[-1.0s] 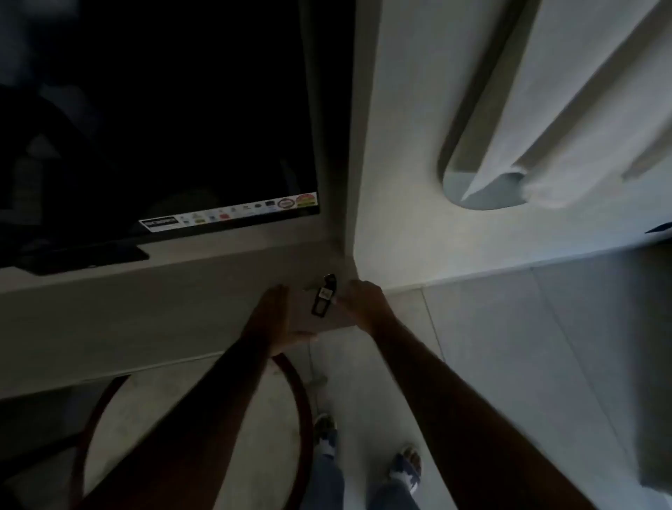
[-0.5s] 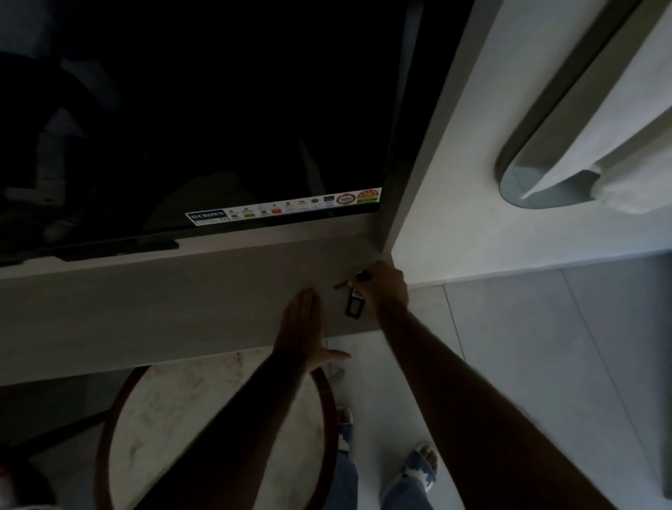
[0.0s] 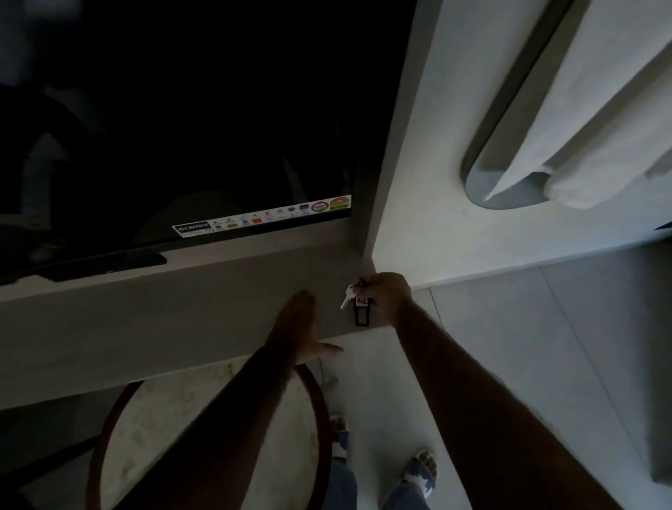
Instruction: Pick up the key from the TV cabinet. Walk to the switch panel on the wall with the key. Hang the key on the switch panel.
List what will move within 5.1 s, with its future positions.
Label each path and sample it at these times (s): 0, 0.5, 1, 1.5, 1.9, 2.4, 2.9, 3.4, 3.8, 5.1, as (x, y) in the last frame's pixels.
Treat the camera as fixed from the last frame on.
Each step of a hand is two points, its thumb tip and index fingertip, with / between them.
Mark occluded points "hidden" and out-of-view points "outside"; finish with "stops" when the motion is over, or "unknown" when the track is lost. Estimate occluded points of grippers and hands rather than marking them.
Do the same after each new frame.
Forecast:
key with black keychain: (360, 302) (536, 272) outside hidden hidden hidden hidden hidden hidden outside
left hand: (345, 348)/(308, 289) (486, 327)/(451, 235) outside unknown
right hand: (348, 294)/(360, 293) (531, 268)/(538, 259) outside unknown

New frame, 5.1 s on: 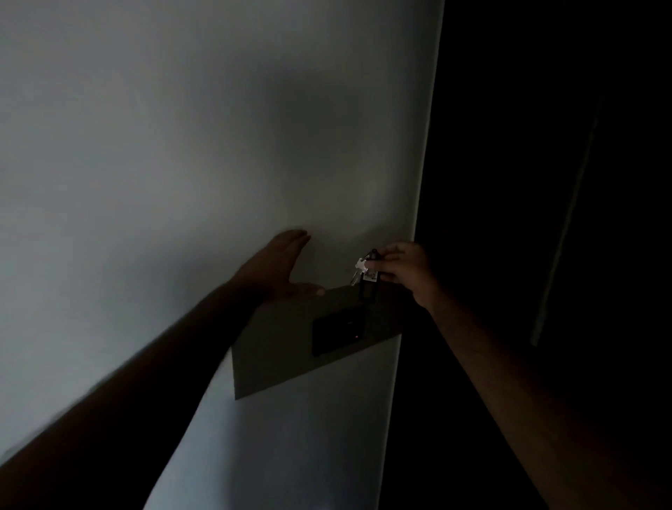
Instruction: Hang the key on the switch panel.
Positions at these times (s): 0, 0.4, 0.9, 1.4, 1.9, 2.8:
key with black keychain: (368, 274) (375, 270) (366, 267) (361, 282) (355, 301) (350, 313)
left hand: (321, 288)/(305, 232) (340, 285)/(313, 234) (330, 279)/(305, 225) (334, 271)/(302, 223) (332, 277)/(299, 233) (329, 275)/(300, 232)
right hand: (366, 267)/(377, 257) (372, 264)/(381, 254) (365, 261)/(371, 251) (360, 279)/(364, 266) (355, 299)/(360, 285) (354, 311)/(348, 295)

